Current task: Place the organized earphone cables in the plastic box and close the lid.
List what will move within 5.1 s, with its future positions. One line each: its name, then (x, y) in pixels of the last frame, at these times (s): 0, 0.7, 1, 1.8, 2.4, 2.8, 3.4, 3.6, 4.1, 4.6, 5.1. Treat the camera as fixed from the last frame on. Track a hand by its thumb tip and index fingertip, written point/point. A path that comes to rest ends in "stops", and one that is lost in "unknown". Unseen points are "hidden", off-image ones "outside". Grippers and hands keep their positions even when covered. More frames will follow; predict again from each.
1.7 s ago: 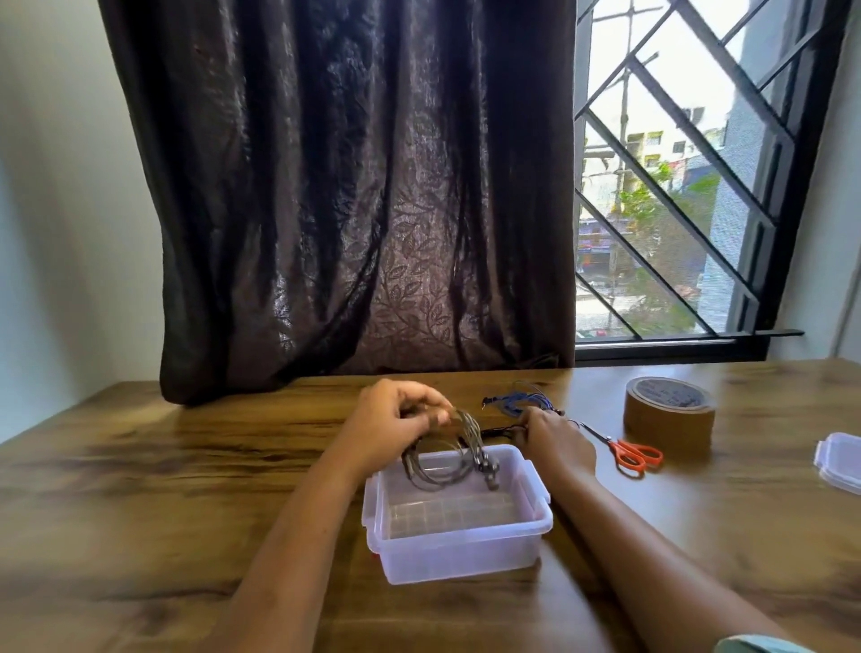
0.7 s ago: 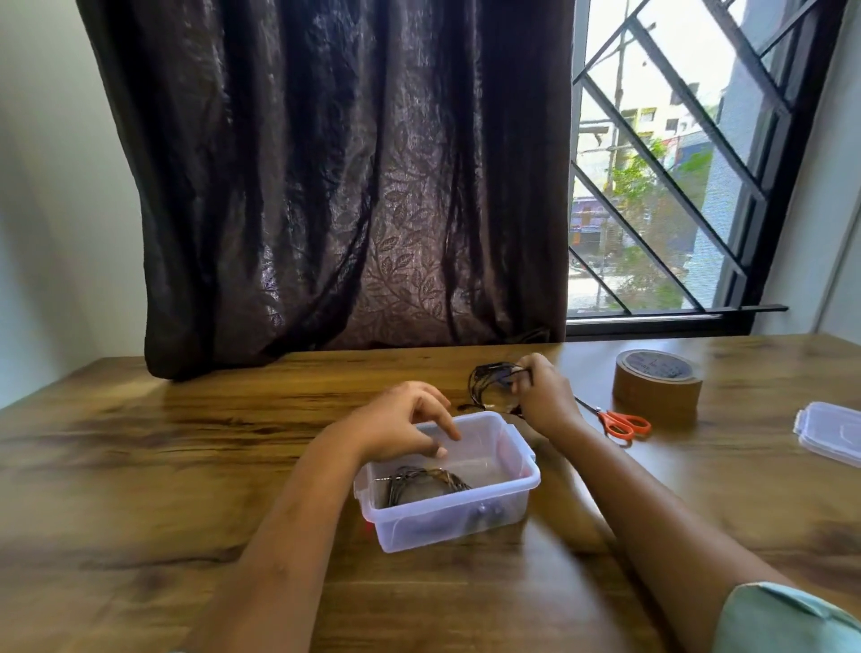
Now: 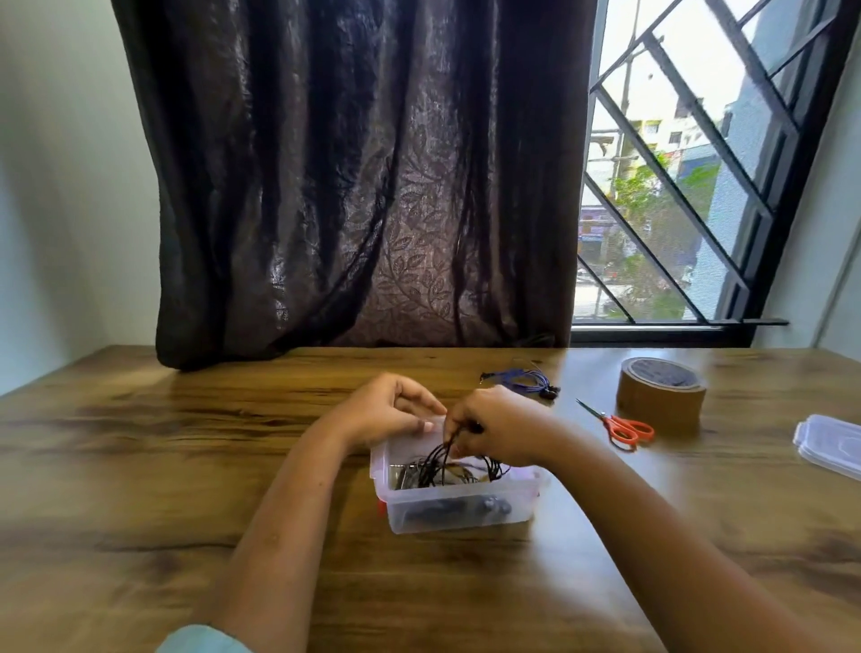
clear plastic box with red latch: (455, 481) (462, 448) (462, 448) (462, 448) (462, 448) (462, 448) (463, 445) (437, 430) (421, 424) stops
coiled black earphones: (455, 466) (463, 442) (463, 442) (463, 442) (463, 442) (463, 442) (466, 439) (436, 424) (418, 418) stops
coiled blue earphones: (522, 382) (522, 382) (515, 383) (512, 384) (511, 384) (514, 385) (508, 385) (508, 388) (509, 395) (503, 398) (515, 373)
left hand: (431, 430)/(447, 412) (430, 402)/(437, 393) (425, 393)/(431, 385) (421, 389)/(428, 384) (420, 388)/(428, 384) (420, 390)/(428, 385) (441, 405)/(437, 386) (406, 398)/(409, 383) (388, 388)/(388, 378) (380, 383)/(379, 374) (381, 381)/(384, 378)
right hand: (448, 449)/(444, 444) (528, 400)/(533, 379) (527, 401)/(528, 387) (530, 400)/(524, 390) (523, 408)/(519, 393) (533, 387)/(532, 366) (525, 380)/(515, 360) (509, 380)/(495, 381) (523, 392)/(519, 385) (530, 384)/(522, 379) (528, 360)/(515, 361)

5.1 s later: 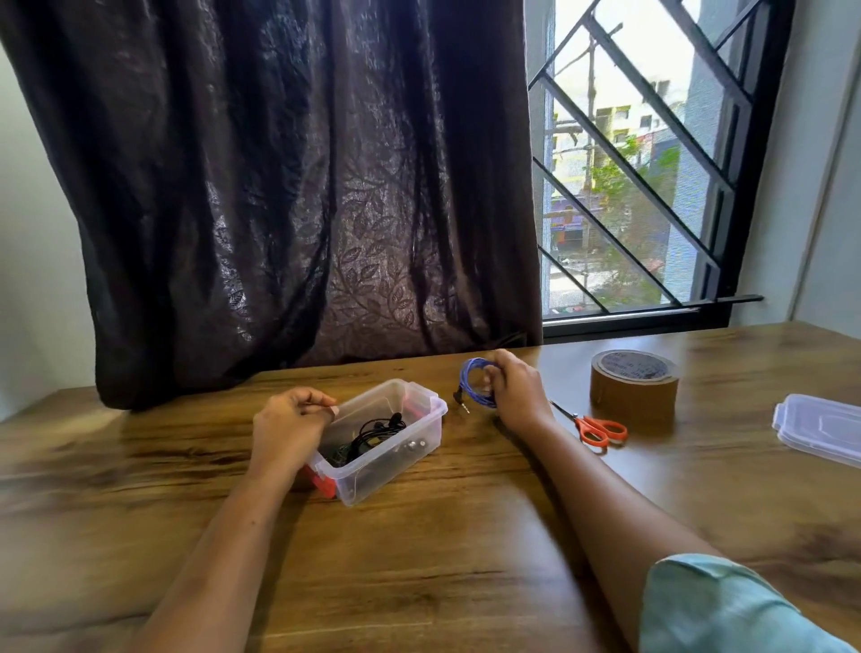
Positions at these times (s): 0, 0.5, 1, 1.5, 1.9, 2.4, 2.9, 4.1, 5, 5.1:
clear plastic box with red latch: (378, 442) (408, 460) (405, 464) (407, 466) (408, 465) (412, 458) (414, 458) (408, 463) (398, 469) (397, 468)
coiled black earphones: (374, 436) (400, 450) hidden hidden hidden hidden hidden hidden hidden hidden
coiled blue earphones: (480, 381) (396, 391) (394, 453) (397, 453) (392, 459) (406, 451) (410, 448) (399, 443) (386, 447) (387, 446)
left hand: (336, 405)/(338, 401) (356, 401)/(372, 407) (381, 439)/(385, 405) (385, 439)/(385, 399) (380, 447)/(387, 395) (379, 453)/(402, 437) (399, 459)/(399, 457) (388, 423)/(389, 410) (389, 426)/(406, 418) (385, 423)/(404, 415)
right hand: (493, 366)/(481, 368) (390, 368)/(377, 367) (400, 431)/(392, 435) (394, 435)/(383, 432) (400, 441)/(385, 443) (496, 376)/(485, 367) (496, 381)/(491, 379) (408, 390)/(393, 376) (391, 429)/(379, 404) (395, 425)/(381, 402)

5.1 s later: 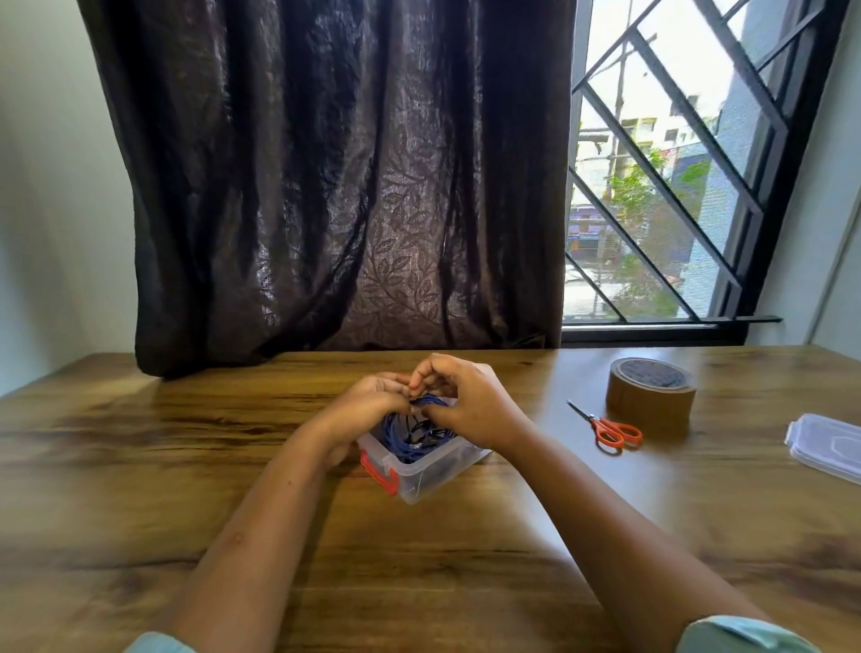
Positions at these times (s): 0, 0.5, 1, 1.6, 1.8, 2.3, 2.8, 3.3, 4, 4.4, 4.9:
coiled blue earphones: (413, 428) (417, 430) (420, 425) (424, 416) (425, 418) (425, 419) (421, 430) (428, 427) (425, 412) stops
small piece of brown tape: hidden (415, 403) hidden hidden hidden (415, 391) (416, 401) (415, 391) (414, 379) (418, 387) (418, 388)
left hand: (412, 407)/(430, 401) (419, 406)/(428, 407) (422, 395)/(428, 383) (421, 391)/(434, 363) (418, 393)/(434, 370) (413, 389)/(419, 372) (416, 411)/(415, 397) (421, 414)/(429, 413) (425, 399)/(411, 378) (426, 395)/(426, 378) (422, 392)/(421, 384)
right hand: (423, 409)/(411, 386) (421, 410)/(412, 387) (426, 392)/(422, 379) (424, 390)/(430, 379) (426, 390)/(435, 375) (424, 402)/(425, 384) (441, 393)/(426, 394) (451, 390)/(433, 394) (449, 377)/(431, 377) (451, 378)/(422, 384) (448, 373)/(420, 386)

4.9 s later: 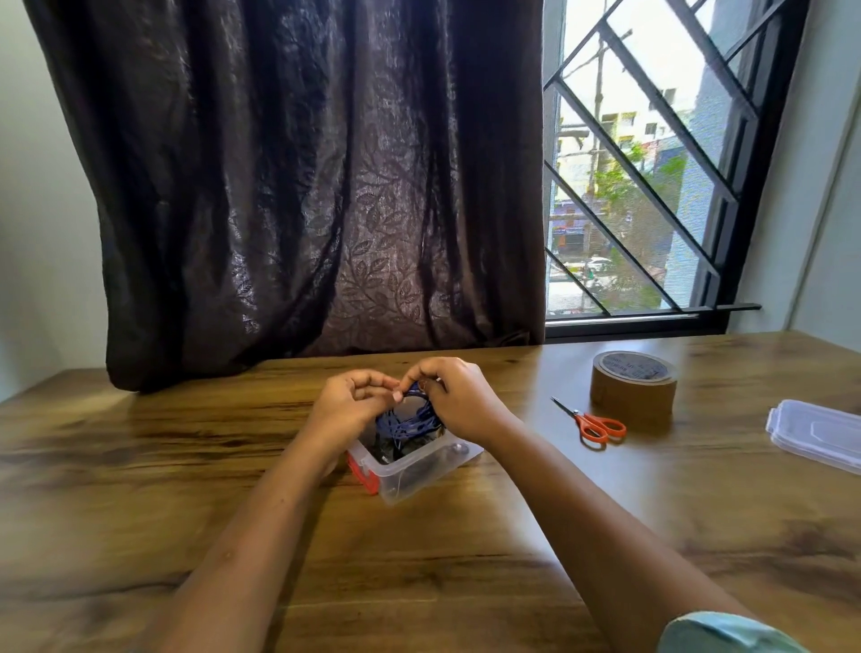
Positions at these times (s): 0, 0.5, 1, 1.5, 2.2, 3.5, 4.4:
clear plastic lid: (821, 435) (821, 435) (821, 435) (821, 435) (821, 435) (805, 605) (418, 405)
left hand: (403, 396)/(402, 388) (405, 399)/(398, 381) (406, 405)/(399, 382) (409, 403)/(407, 390) (363, 352)/(367, 356) (548, 494)/(545, 507) (376, 432)/(360, 414)
right hand: (428, 376)/(400, 390) (398, 404)/(401, 387) (408, 391)/(410, 386) (426, 386)/(412, 388) (513, 343)/(495, 343) (624, 556)/(603, 512) (471, 381)/(471, 383)

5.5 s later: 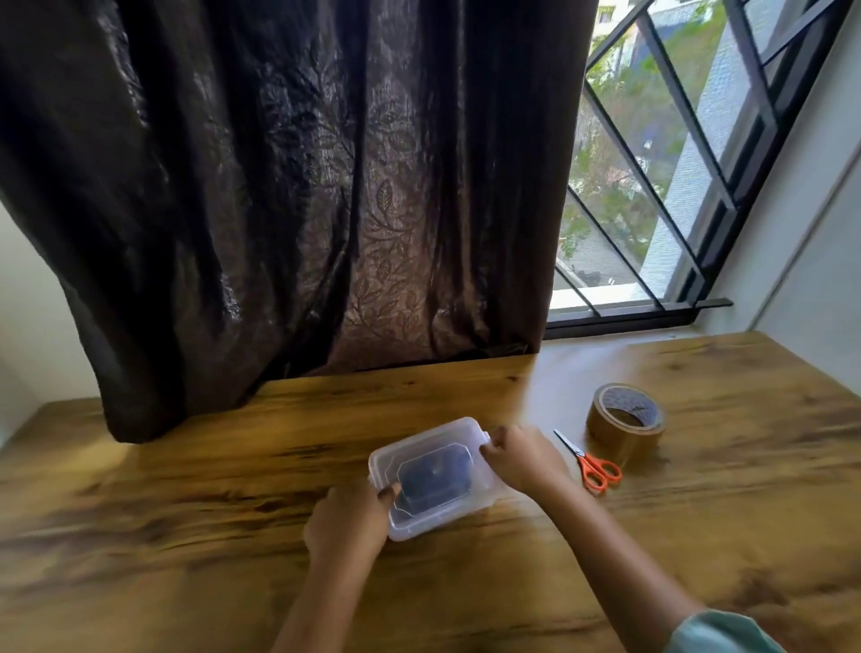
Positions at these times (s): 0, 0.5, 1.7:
left hand: (395, 478)/(379, 509) (398, 487)/(386, 501) (380, 477)/(378, 484)
right hand: (484, 444)/(496, 464) (483, 452)/(489, 463) (490, 462)/(494, 452)

